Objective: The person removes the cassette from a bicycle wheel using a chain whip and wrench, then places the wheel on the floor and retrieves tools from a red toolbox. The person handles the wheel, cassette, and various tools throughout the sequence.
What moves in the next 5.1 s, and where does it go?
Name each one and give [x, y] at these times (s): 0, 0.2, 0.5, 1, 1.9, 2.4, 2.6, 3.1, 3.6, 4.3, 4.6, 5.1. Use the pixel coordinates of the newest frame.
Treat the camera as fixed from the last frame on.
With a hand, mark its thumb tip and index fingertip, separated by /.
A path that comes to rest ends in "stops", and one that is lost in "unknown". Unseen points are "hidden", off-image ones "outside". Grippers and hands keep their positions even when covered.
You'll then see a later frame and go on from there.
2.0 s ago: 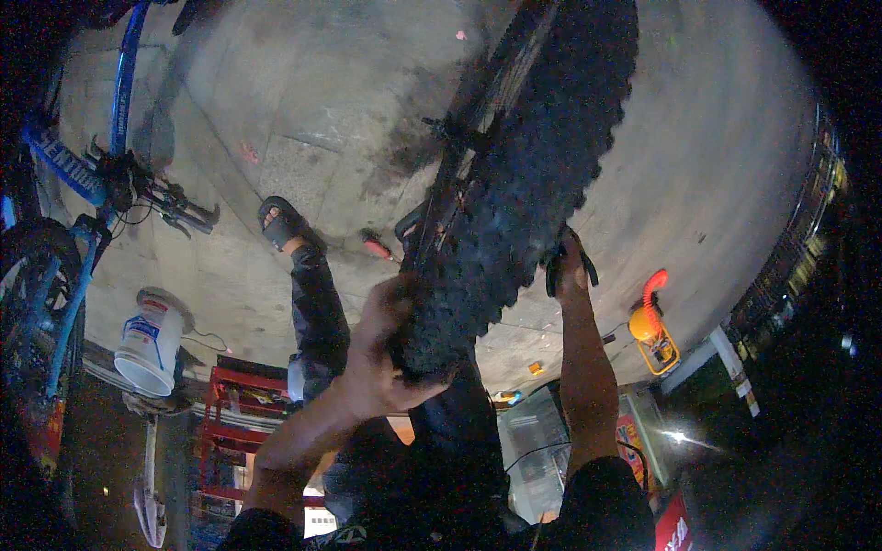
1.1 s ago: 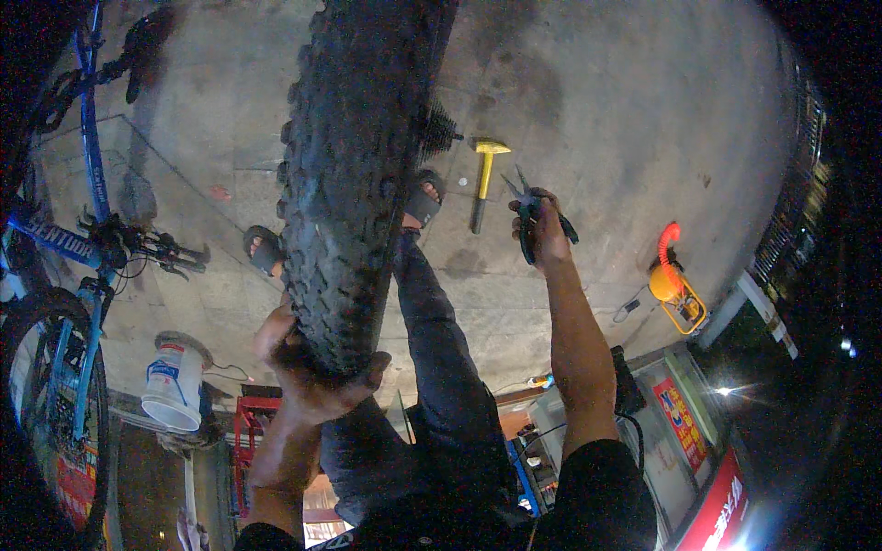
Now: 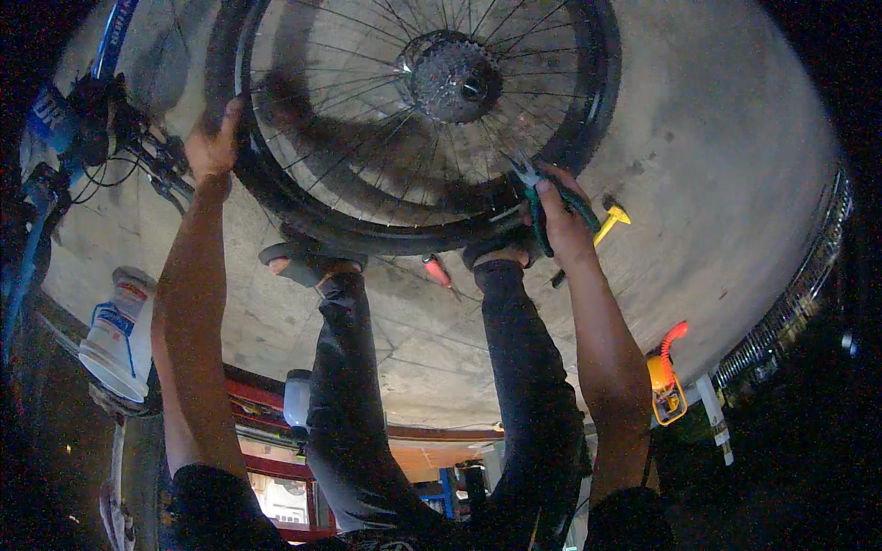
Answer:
green-handled needle-nose pliers: [540, 193] [515, 182] [508, 169] [471, 113] [461, 110] [408, 124] [384, 140] [417, 173] [504, 126] [421, 251] [444, 346] [523, 265]
silver sprocket cassette: [456, 81] [452, 84] [448, 81] [456, 86] [451, 85] [446, 86] [449, 85] [452, 82] [454, 75] [389, 155] [335, 187] [285, 205]
left hand: [235, 100]/[218, 108] [237, 108]/[221, 113] [260, 116]/[244, 115] [349, 182]/[341, 174] [402, 227]/[397, 195] [449, 124]/[423, 69] [454, 122]/[426, 65] [471, 117]/[428, 62] [462, 106]/[427, 62] [379, 175]/[365, 117] [296, 172]/[352, 148] [266, 187]/[296, 153]
right hand: [538, 178]/[539, 165] [524, 178]/[524, 166] [521, 172]/[518, 159] [475, 127]/[483, 122] [467, 95]/[486, 109] [474, 77]/[516, 81] [463, 73]/[497, 82] [497, 93]/[501, 72] [509, 75]/[522, 61] [413, 212]/[411, 181] [490, 244]/[493, 215] [564, 246]/[577, 238]

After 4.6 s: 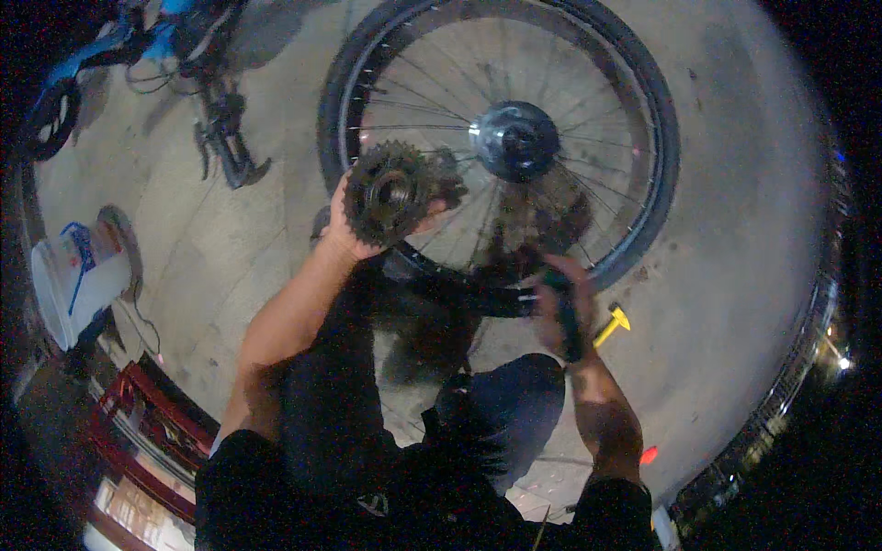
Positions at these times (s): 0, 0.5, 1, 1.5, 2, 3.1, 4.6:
green-handled needle-nose pliers: [561, 300] [548, 337] stops
silver sprocket cassette: [391, 193] [337, 185] [326, 191] [327, 195] [327, 197] [286, 206] [267, 239]
left hand: [363, 160]/[423, 163] [331, 156]/[376, 137] [315, 166]/[374, 149] [326, 184]/[375, 171] [319, 175]/[371, 160] [305, 215]/[253, 199] [422, 209]/[418, 174]
right hand: [537, 289]/[546, 258] [567, 345]/[580, 339] [596, 325]/[606, 318] [560, 290]/[566, 256] [527, 273]/[530, 250] [530, 274]/[530, 253] [582, 213]/[598, 187]

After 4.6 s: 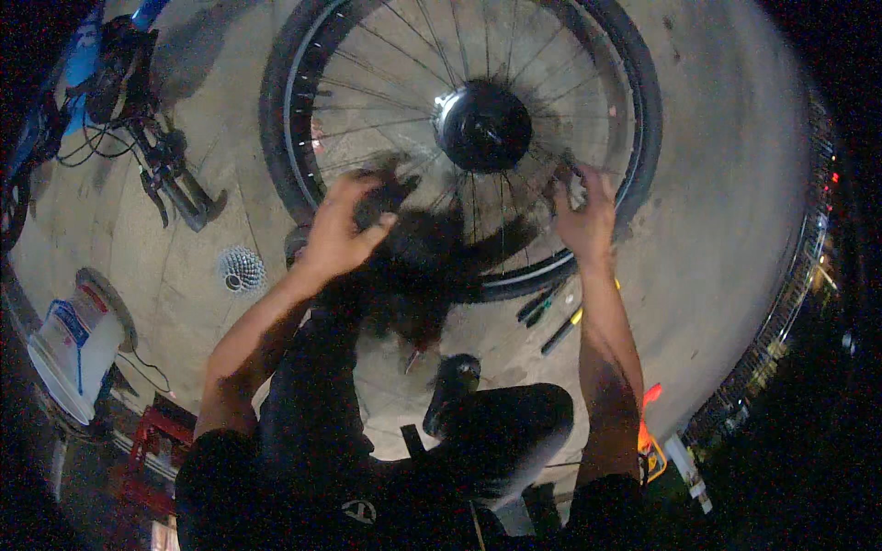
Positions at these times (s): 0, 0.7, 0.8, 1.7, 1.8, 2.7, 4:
bicycle wheel with knobby black tire: [477, 125] [462, 122] [465, 121] [480, 128] [480, 130] [470, 116] [525, 87]
left hand: [388, 220]/[377, 182] [377, 278]/[384, 259] [372, 273]/[382, 256] [325, 230]/[309, 221] [321, 226]/[307, 217] [272, 221]/[266, 213] [243, 215]/[191, 174]
right hand: [561, 191]/[576, 163] [626, 166]/[641, 157] [624, 175]/[637, 165] [527, 142]/[531, 128] [528, 144]/[532, 130] [593, 217]/[593, 210] [605, 200]/[589, 192]

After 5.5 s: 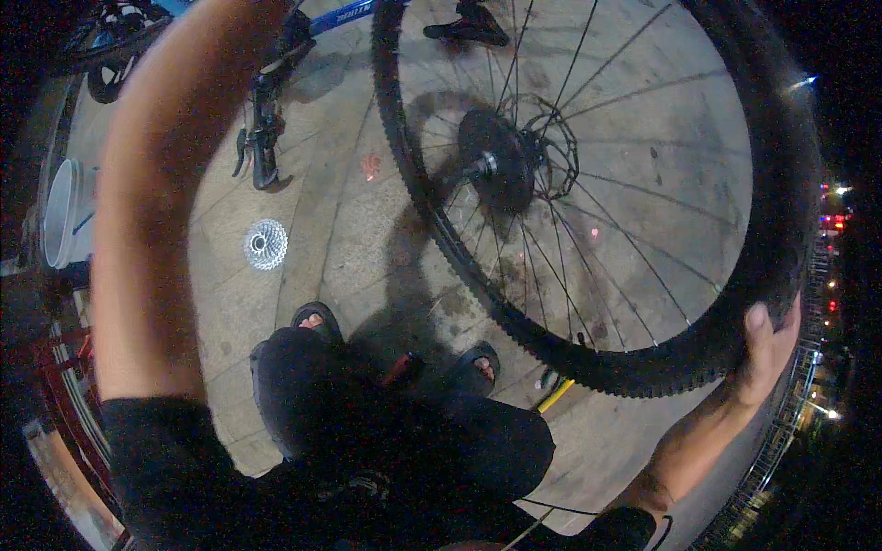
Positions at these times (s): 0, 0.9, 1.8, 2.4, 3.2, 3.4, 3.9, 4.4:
bicycle wheel with knobby black tire: [537, 163] [535, 132] [522, 135] [530, 134] [538, 142] [536, 141] [552, 145] [545, 142]
left hand: outside [450, 114]/[444, 114] [449, 104]/[443, 110] [443, 103]/[438, 113] [437, 99]/[432, 111] [453, 100]/[446, 113] [492, 113]/[475, 124] [492, 125]/[484, 122]
right hand: [757, 307]/[777, 258] [831, 356]/[834, 308] [834, 362]/[828, 315] [827, 356]/[820, 309] [817, 302]/[802, 260] [820, 289]/[802, 248] [816, 296]/[794, 250] [815, 332]/[792, 257]

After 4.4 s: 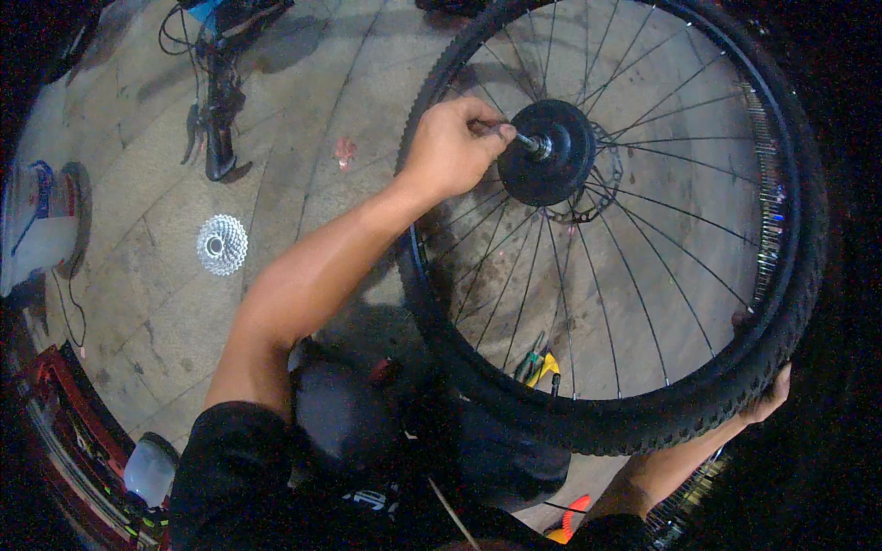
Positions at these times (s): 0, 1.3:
left hand: [508, 133]/[496, 126] [488, 132]/[481, 123]
right hand: [783, 378]/[774, 310] [780, 433]/[789, 373]

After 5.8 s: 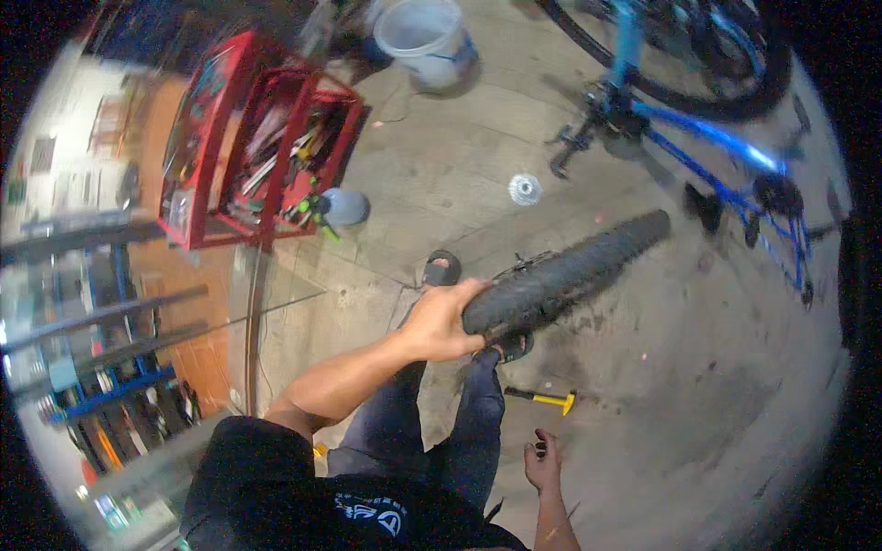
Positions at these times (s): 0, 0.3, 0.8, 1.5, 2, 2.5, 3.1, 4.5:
bicycle wheel with knobby black tire: [562, 280] [411, 243] [330, 137] [315, 80] [318, 87] [280, 99] stops
left hand: [480, 337]/[490, 287] [375, 298]/[356, 265] [309, 151]/[297, 148] [318, 92]/[298, 101] [312, 98]/[298, 112] [257, 118]/[260, 124] [175, 195]/[175, 199] [182, 167]/[182, 165]
right hand: [529, 448]/[539, 432] [525, 422]/[531, 403] [447, 327]/[455, 302] [385, 148]/[391, 138] [313, 32]/[318, 28] [271, 15]/[275, 13] outside [408, 62]/[430, 72]

